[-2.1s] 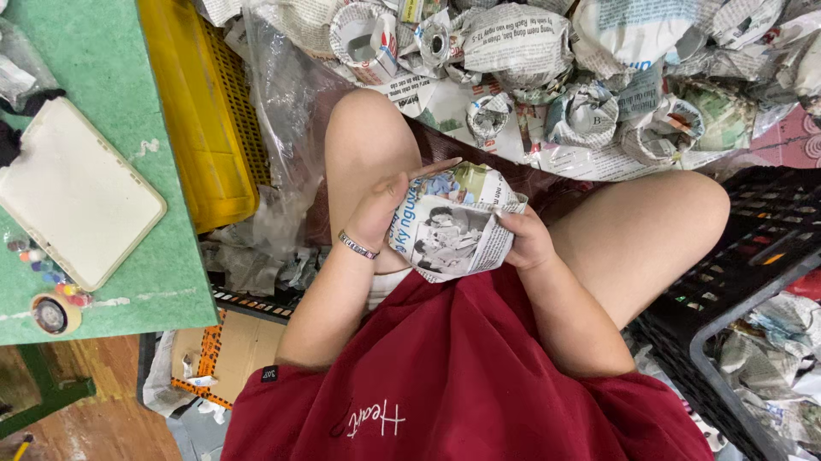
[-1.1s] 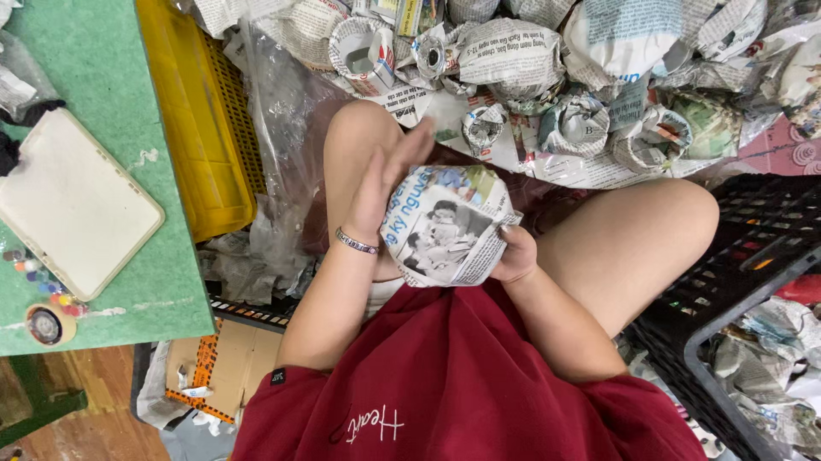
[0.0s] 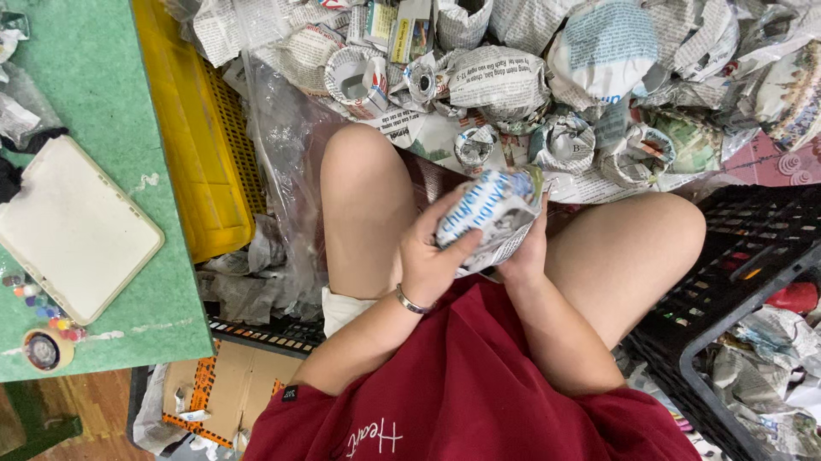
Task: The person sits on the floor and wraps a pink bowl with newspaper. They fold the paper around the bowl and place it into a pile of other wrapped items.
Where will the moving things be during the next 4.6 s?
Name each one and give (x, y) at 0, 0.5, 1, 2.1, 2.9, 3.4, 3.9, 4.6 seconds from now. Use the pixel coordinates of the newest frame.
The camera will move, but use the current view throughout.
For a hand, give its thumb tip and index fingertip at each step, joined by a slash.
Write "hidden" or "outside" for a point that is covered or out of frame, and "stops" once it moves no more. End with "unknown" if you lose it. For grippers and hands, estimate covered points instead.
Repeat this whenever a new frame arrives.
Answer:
newspaper-wrapped bowl: (490, 218) (480, 215) (489, 217) (486, 198) (486, 200) (487, 202) (475, 221) (469, 232)
left hand: (475, 231)/(459, 191) (443, 212)/(437, 177) (471, 232)/(456, 198) (425, 195)/(424, 159) (428, 196)/(430, 160) (430, 202)/(433, 164) (418, 196)/(426, 188) (433, 209)/(432, 216)
right hand: (547, 190)/(506, 173) (545, 188)/(498, 170) (533, 189)/(504, 180) (539, 223)/(506, 187) (535, 232)/(500, 177) (533, 236)/(500, 173) (517, 253)/(489, 201) (520, 191)/(493, 182)

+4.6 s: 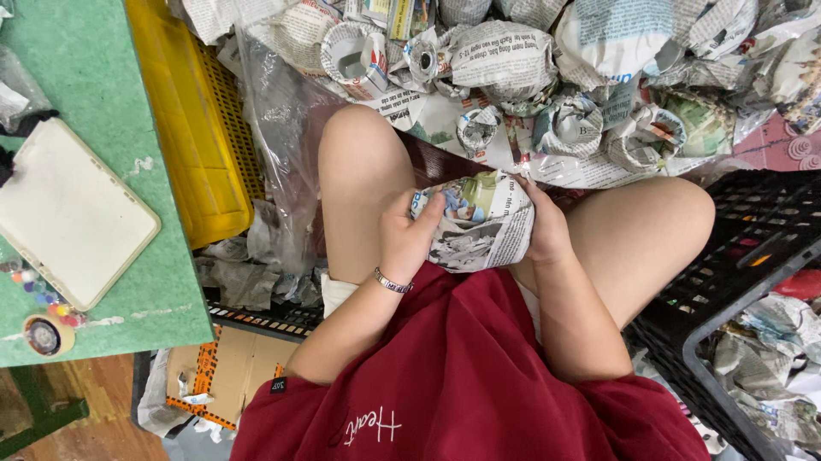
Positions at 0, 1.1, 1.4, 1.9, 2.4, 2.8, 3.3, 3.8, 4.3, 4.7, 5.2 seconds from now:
newspaper-wrapped bowl: (475, 222) (468, 218) (484, 300) (468, 333) (469, 335) (491, 258) (638, 194) outside outside outside outside
left hand: (437, 198)/(437, 205) (417, 185)/(431, 190) (428, 298)/(438, 277) (409, 316)/(450, 311) (410, 305)/(434, 308) (415, 196)/(458, 214) (396, 164)/(451, 157) (392, 159)/(425, 154) (386, 178)/(406, 176) (391, 187)/(412, 183) (388, 190)/(405, 181)
right hand: (528, 179)/(500, 170) (498, 220)/(504, 183) (531, 325)/(525, 304) (475, 383)/(486, 365) (499, 376)/(484, 350) (504, 308)/(505, 253) (674, 239)/(678, 176) outside outside outside outside

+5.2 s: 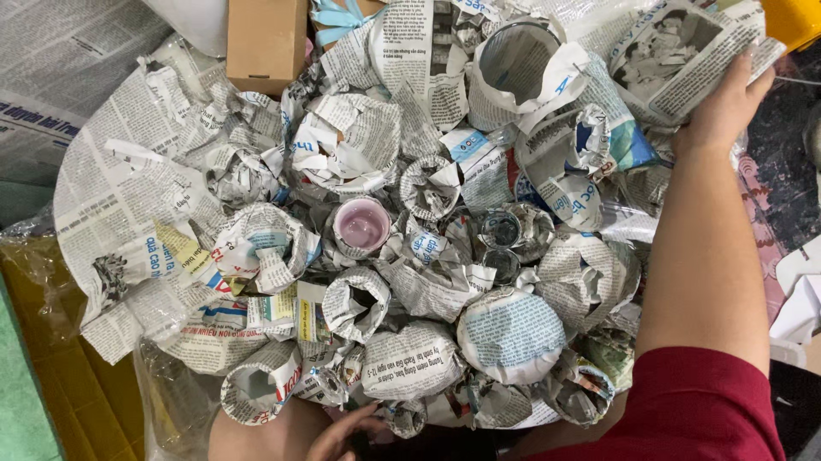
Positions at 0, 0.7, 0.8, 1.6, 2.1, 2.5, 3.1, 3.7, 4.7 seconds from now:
newspaper-wrapped bowl: (686, 58) (670, 70) (666, 70) (660, 70) hidden hidden hidden hidden hidden
left hand: (352, 443)/(369, 404) (351, 445)/(365, 405) (351, 446)/(364, 406) outside/(373, 409) outside/(376, 434) outside outside outside outside
right hand: (747, 58)/(761, 39) (730, 58)/(742, 60) (725, 64)/(739, 67) (689, 79)/(743, 68) (710, 174)/(734, 161) outside outside outside outside

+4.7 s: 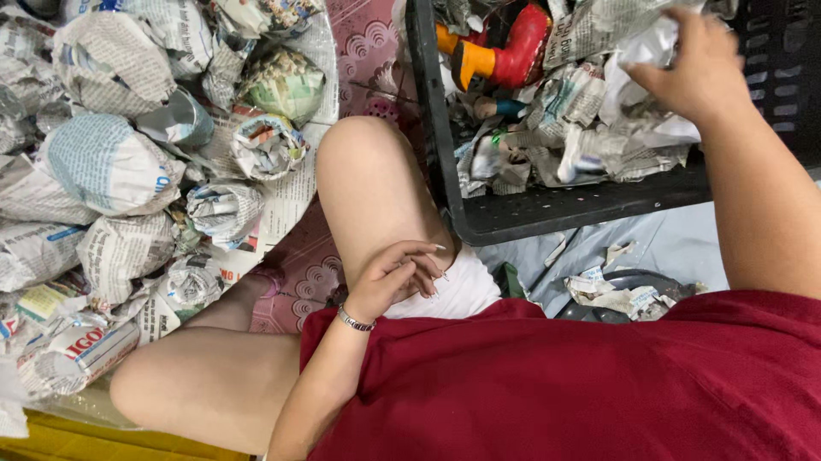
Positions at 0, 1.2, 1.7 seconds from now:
crumpled white paper: (648, 77) (619, 100) (611, 85)
crumpled newspaper with green print: (564, 109) (537, 73) (528, 52)
right hand: (630, 75)/(673, 15) (617, 105)/(606, 81) (634, 109)/(662, 87)

